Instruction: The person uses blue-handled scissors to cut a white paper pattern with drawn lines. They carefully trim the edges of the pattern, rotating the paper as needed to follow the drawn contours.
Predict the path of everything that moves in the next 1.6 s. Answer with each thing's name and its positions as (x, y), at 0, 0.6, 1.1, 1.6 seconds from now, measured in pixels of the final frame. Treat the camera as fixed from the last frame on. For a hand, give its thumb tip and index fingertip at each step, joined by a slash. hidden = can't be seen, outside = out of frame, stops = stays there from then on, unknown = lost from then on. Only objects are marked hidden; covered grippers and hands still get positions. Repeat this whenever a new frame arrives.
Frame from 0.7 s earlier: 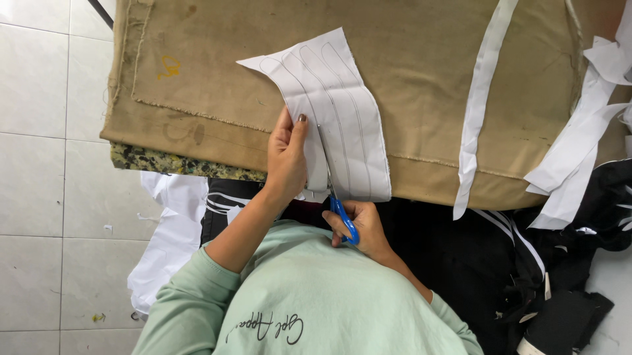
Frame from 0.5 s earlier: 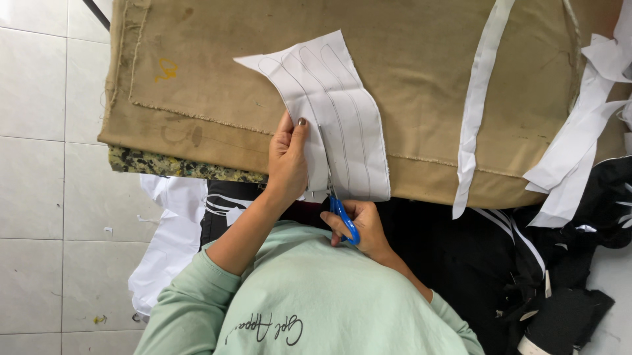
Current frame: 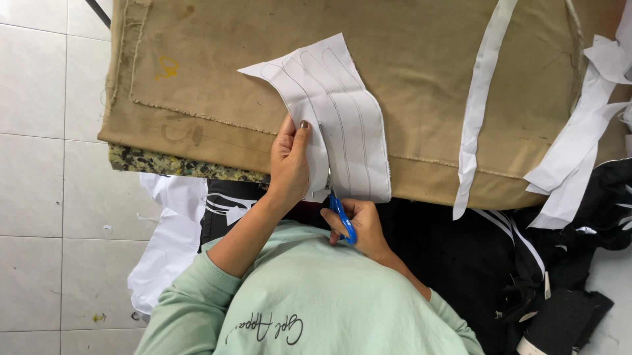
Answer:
left hand: (305, 120)/(300, 97) (306, 126)/(304, 103) (309, 130)/(308, 107) (297, 110)/(292, 85)

